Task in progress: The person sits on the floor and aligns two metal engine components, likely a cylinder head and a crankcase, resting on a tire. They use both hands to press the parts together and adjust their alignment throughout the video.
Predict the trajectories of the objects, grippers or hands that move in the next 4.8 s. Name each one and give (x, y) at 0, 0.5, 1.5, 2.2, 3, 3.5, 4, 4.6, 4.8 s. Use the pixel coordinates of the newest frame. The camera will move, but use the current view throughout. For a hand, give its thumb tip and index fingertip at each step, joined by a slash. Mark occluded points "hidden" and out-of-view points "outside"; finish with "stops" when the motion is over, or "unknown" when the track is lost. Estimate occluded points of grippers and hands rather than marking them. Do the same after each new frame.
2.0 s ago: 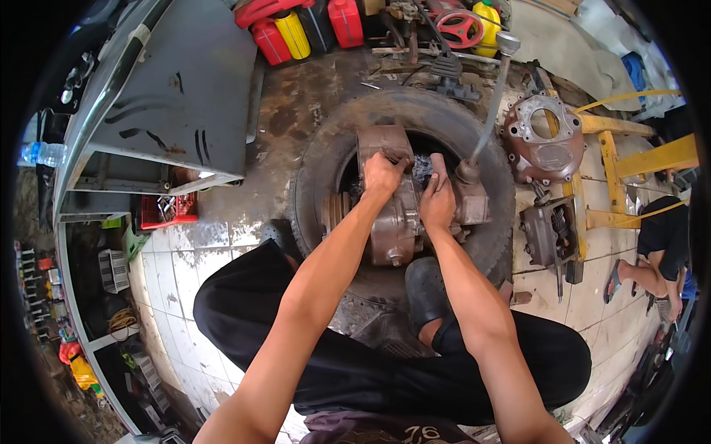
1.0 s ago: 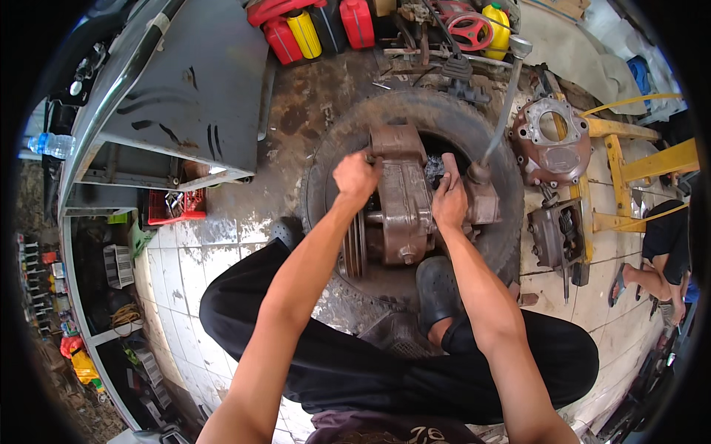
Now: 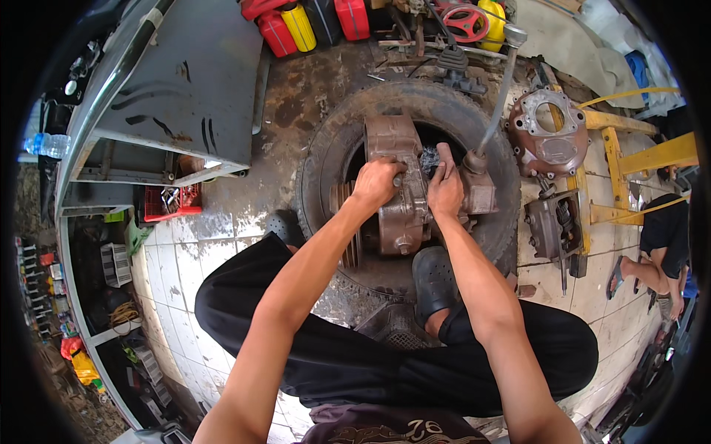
folded reddish-brown sandpaper: (444, 154) (444, 153) (447, 152) (424, 131) (399, 141) (393, 142) (388, 144) stops
small dark strip of sandpaper: (398, 175) (375, 153) (358, 183) (372, 199) (371, 205) (368, 208) (371, 207) stops
left hand: (397, 181)/(404, 169) (384, 153)/(388, 144) (354, 174)/(352, 166) (366, 187)/(362, 182) (368, 191)/(362, 188) (368, 192)/(360, 188) (372, 192)/(363, 190) stops
right hand: (443, 163)/(446, 160) (441, 161)/(444, 158) (446, 161)/(447, 146) (431, 133)/(429, 128) (393, 146)/(402, 124) (386, 150)/(392, 121) (390, 150)/(393, 122) (384, 151)/(395, 122) (382, 149)/(394, 121)

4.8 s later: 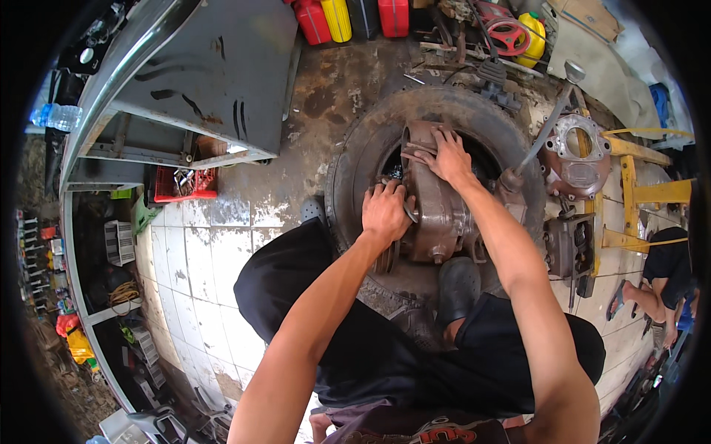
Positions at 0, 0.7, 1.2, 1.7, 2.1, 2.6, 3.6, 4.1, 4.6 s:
folded reddish-brown sandpaper: (421, 149) (421, 152) (420, 151) (430, 156) (422, 156) (418, 156) (436, 155) (428, 155) (426, 158)
small dark strip of sandpaper: (410, 211) (413, 194) stops
right hand: (420, 154)/(434, 127) (418, 157)/(443, 130) (423, 153)/(442, 132) (426, 155)/(448, 129) (423, 153)/(447, 128) (426, 157)/(449, 133) (427, 156)/(451, 129) stops

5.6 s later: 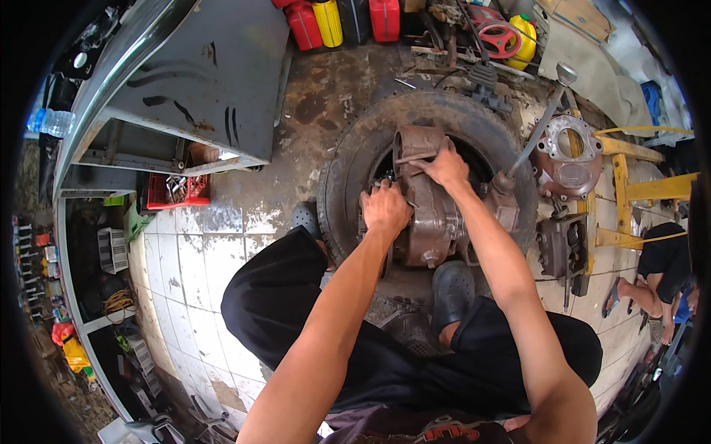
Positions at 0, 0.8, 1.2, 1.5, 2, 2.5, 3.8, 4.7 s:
folded reddish-brown sandpaper: (416, 161) (424, 159) (410, 161) (408, 161) (425, 157) (421, 157) (480, 165) (488, 179)
small dark strip of sandpaper: (410, 202) (411, 202) (406, 204) (405, 205) (411, 203) (409, 201) (418, 161) (373, 159)
left hand: (412, 191)/(395, 191) (412, 191)/(394, 189) (409, 192)/(392, 190) (411, 191)/(394, 190) (413, 191)/(395, 190) (411, 191)/(393, 189) (425, 162)/(422, 158) (379, 171)/(379, 162)
right hand: (419, 161)/(449, 141) (420, 159)/(449, 137) (414, 162)/(444, 140) (417, 159)/(449, 139) (419, 159)/(449, 139) (421, 159)/(446, 139) (499, 166)/(498, 167) (507, 181)/(504, 179)

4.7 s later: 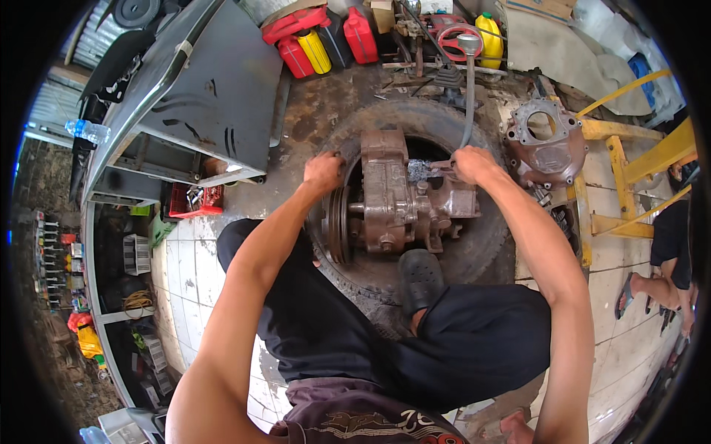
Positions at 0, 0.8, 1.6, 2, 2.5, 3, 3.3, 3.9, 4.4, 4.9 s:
folded reddish-brown sandpaper: (442, 166) (463, 174) (435, 171) (440, 172) (441, 161) (385, 159) (380, 176) (376, 197) (380, 164) (373, 164)
small dark strip of sandpaper: (339, 162) (357, 184) (357, 184) (361, 186) (362, 193) (351, 178) (352, 181) (351, 180) (353, 184) (354, 187)
left hand: (344, 171)/(345, 164) (363, 181)/(360, 175) (363, 180)/(360, 174) (365, 181)/(361, 177) (365, 186)/(363, 180) (366, 183)/(356, 180) (370, 185)/(357, 180) (361, 188)/(358, 176) (363, 190)/(357, 185) (365, 194)/(358, 189)
right hand: (460, 165)/(460, 165) (478, 175)/(483, 174) (450, 176)/(438, 169) (451, 176)/(445, 172) (446, 159)/(446, 148) (392, 166)/(398, 164) (385, 184)/(394, 179) (381, 200)/(381, 187) (387, 165)/(406, 146) (381, 163)/(402, 140)

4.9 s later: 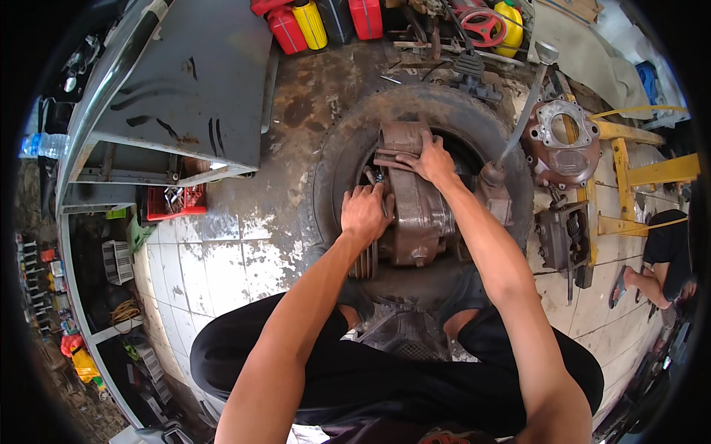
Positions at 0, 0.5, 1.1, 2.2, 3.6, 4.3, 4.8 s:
folded reddish-brown sandpaper: (392, 159) (408, 159) (412, 159) (423, 141) (417, 184) (417, 182) (428, 181)
small dark strip of sandpaper: (377, 189) (385, 195) (389, 200) (387, 216) stops
left hand: (390, 198)/(379, 191) (394, 200)/(383, 190) (395, 198)/(386, 194) (400, 214)/(387, 209) (395, 214)/(383, 210) (393, 212)/(382, 208) (390, 219)/(381, 208)
right hand: (403, 159)/(424, 133) (404, 159)/(427, 128) (410, 158)/(431, 128) (429, 152)/(433, 155) (422, 194)/(428, 192) (421, 195)/(429, 188) (427, 198)/(436, 192)

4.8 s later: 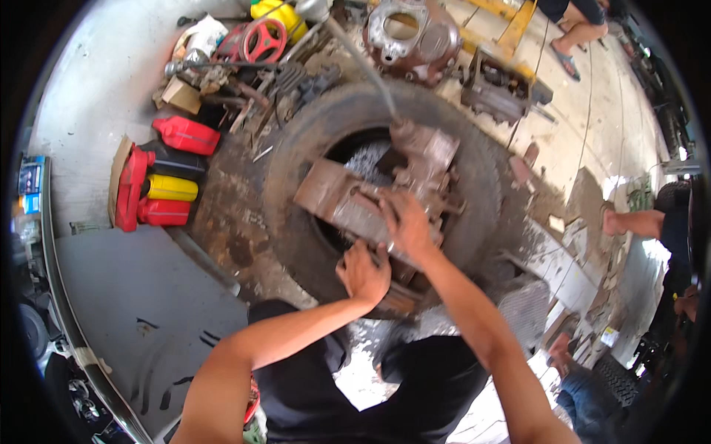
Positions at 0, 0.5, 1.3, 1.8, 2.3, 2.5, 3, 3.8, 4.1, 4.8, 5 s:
brown metal gearbox with shift lever: (389, 209) (390, 216) (378, 220) (390, 204) (391, 203) stops
folded reddish-brown sandpaper: (370, 198) (382, 187) (400, 174) (339, 190) (343, 186) (346, 182) (348, 182) (344, 178) stops
small dark strip of sandpaper: (374, 255) (365, 241) (287, 229) (292, 220) (295, 208) (297, 207) (299, 207) (295, 211) (288, 217) (291, 196) (306, 182)
left hand: (381, 250)/(367, 250) (375, 232)/(370, 233) (291, 221)/(293, 214) (298, 213)/(298, 208) (283, 203)/(299, 198) (280, 204)/(297, 198) (282, 201)/(300, 195) (278, 208)/(297, 202) (272, 218)/(292, 211) (298, 194)/(301, 187) (310, 177)/(315, 172)
right hand: (385, 209)/(385, 197) (394, 194)/(389, 172) (394, 186)/(398, 162) (324, 208)/(348, 183) (316, 200)/(355, 177) (314, 197)/(358, 170) (312, 211)/(359, 172) (309, 209)/(356, 172) (313, 215)/(351, 176) (321, 210)/(357, 169) (333, 214)/(354, 173)

